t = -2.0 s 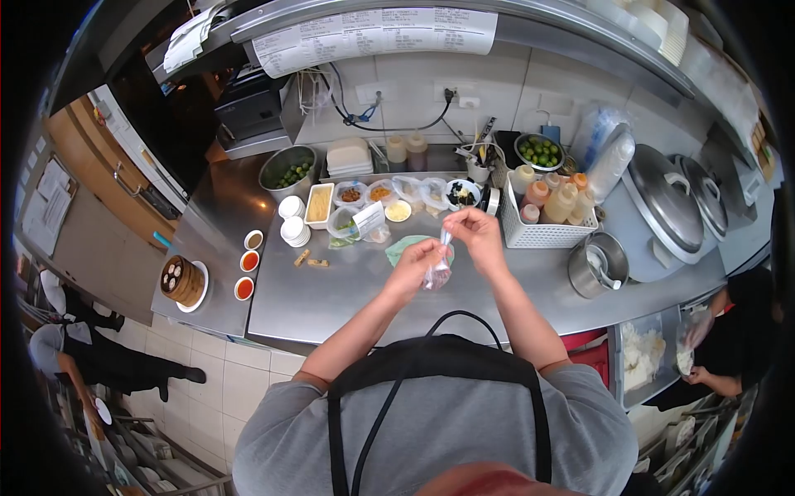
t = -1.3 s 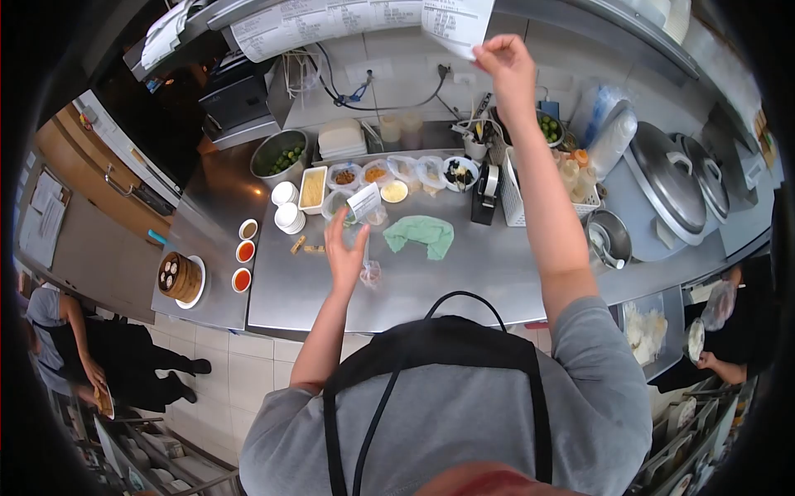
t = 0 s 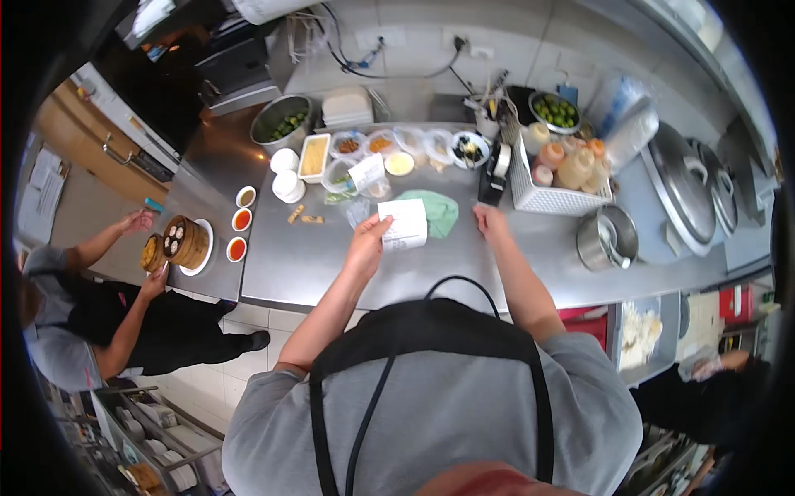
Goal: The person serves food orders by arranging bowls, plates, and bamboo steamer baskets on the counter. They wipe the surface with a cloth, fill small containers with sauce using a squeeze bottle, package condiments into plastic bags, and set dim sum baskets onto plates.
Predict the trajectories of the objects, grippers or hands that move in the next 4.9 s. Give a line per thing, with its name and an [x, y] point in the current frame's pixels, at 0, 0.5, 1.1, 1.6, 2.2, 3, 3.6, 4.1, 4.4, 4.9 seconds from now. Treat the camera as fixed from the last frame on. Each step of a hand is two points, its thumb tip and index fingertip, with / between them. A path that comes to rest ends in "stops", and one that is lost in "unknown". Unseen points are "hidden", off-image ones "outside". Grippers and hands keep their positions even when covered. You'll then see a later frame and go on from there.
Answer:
small clear plastic condiment bag: [358, 217] [358, 217] [358, 246] [355, 249] [359, 255] [370, 250] [377, 246] stops
white paper order ticket: [402, 224] [409, 228] [391, 247] [363, 225] [366, 234] [369, 224] stops
bamboo steamer with four dumplings on dark liner: [181, 239] [181, 239] [181, 239] [181, 239] [181, 239] [181, 239] [174, 241] [144, 211] [173, 230] [182, 239]
left hand: [390, 218]/[400, 214] [405, 219]/[416, 214] [362, 217]/[352, 185] [345, 213]/[346, 197] [353, 232]/[346, 214] [241, 339]/[233, 332] [166, 252]/[169, 261] [133, 226]/[136, 227] [157, 241]/[161, 240] [155, 249]/[161, 250]
right hand: [480, 202]/[477, 206] [414, 207]/[414, 195] [388, 240]/[395, 234] [358, 211]/[367, 208] [357, 221]/[360, 221] [241, 252]/[238, 247] [231, 269]/[231, 266] [247, 244]/[249, 241] [251, 248]/[253, 245] [268, 257]/[267, 249]

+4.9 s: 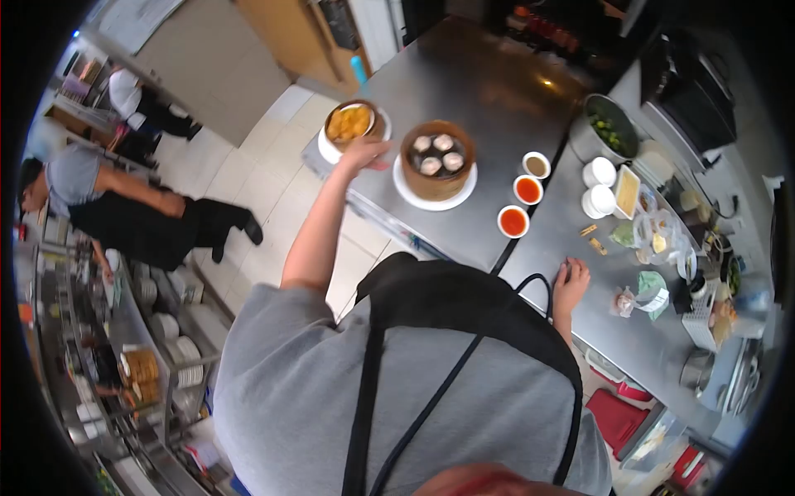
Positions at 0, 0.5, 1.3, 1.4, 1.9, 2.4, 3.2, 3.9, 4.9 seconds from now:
bamboo steamer with four dumplings on dark liner: [437, 155] [437, 155] [437, 155] [437, 155] [437, 155] [437, 155] [437, 155] [437, 155] [437, 95]
small bamboo steamer with yellow food: [352, 124] [349, 125] [366, 118] [366, 119] [366, 119] [366, 119] [365, 119] [364, 121] [374, 125]
white round underplate: [353, 134] [346, 132] [360, 126] [360, 126] [361, 127] [362, 128] [363, 128] [364, 130] [373, 135]
left hand: [389, 145]/[386, 147] [336, 154]/[331, 142] [355, 148]/[354, 149] [355, 149]/[355, 149] [355, 148]/[354, 149] [354, 149]/[349, 145] [355, 149]/[350, 145] [354, 154]/[347, 144] [402, 87]/[403, 88]
right hand: [566, 267]/[572, 260] [571, 273]/[576, 269] [571, 274]/[577, 270] [570, 274]/[576, 270] [571, 275]/[577, 271] [572, 274]/[578, 270] [574, 274]/[577, 270] [588, 265]/[593, 259] [477, 91]/[478, 89]

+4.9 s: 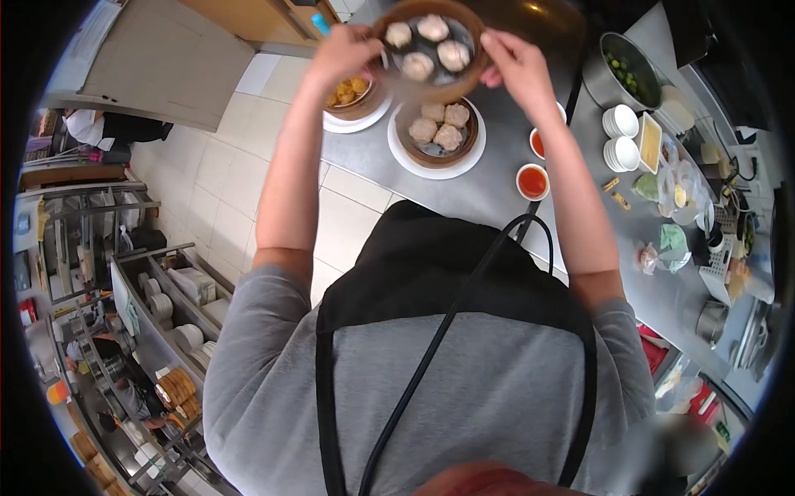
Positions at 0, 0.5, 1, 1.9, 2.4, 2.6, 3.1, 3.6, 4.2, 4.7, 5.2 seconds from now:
bamboo steamer with four dumplings on dark liner: [427, 50] [353, 58] [182, 172] [203, 242] [576, 234] [591, 228] stops
left hand: [380, 48]/[382, 48] [308, 61]/[314, 60] [172, 190]/[173, 195] [194, 252]/[190, 249] [563, 237]/[559, 234] [579, 235]/[574, 226] [464, 279]/[443, 270] [255, 291]/[257, 284] [202, 412]/[206, 377] unknown
right hand: [484, 44]/[482, 38] [514, 64]/[507, 54] [643, 211]/[645, 207] [627, 227]/[641, 221] [623, 279]/[632, 274] [623, 301]/[631, 296] [604, 332]/[605, 330] [586, 307]/[585, 300] [627, 265]/[627, 260] stops

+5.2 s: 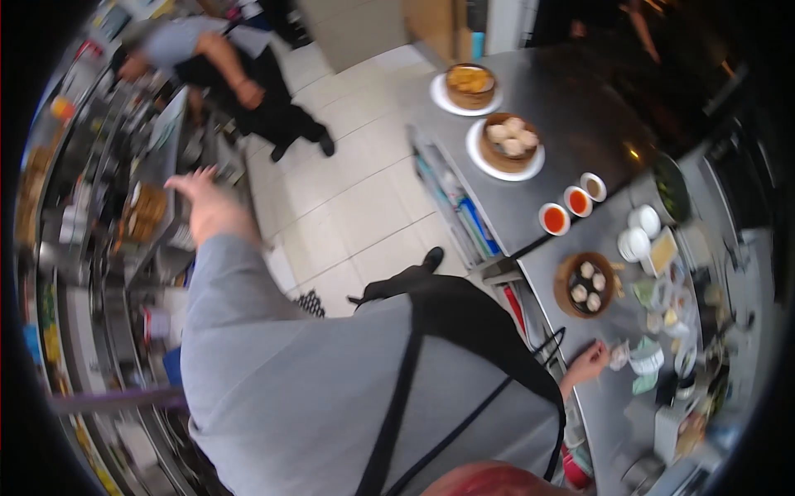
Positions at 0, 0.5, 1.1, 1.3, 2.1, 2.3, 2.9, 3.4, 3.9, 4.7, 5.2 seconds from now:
bamboo steamer with four dumplings on dark liner: [586, 286] [586, 286] [586, 286] [586, 286] [599, 305] [610, 327] [587, 306] stops
white round plate: hidden hidden [224, 128] [247, 137] [514, 254] [558, 288] [582, 308] stops
left hand: [164, 182]/[191, 174] [171, 178]/[194, 176] [186, 165]/[206, 169] [234, 154]/[233, 148] [503, 236]/[506, 225] [558, 270]/[555, 267] [588, 266]/[583, 269] [473, 139]/[478, 147] [538, 176]/[543, 181] [606, 399]/[606, 401] [625, 400]/[610, 398]
right hand: [599, 343]/[601, 343] [599, 344]/[600, 343] [599, 342]/[602, 342] [609, 333]/[609, 328] [616, 326]/[616, 324] [623, 350]/[622, 347] [629, 313]/[633, 311] [628, 280]/[630, 276] [641, 336]/[648, 330] [574, 439]/[577, 433] [585, 439]/[589, 431]

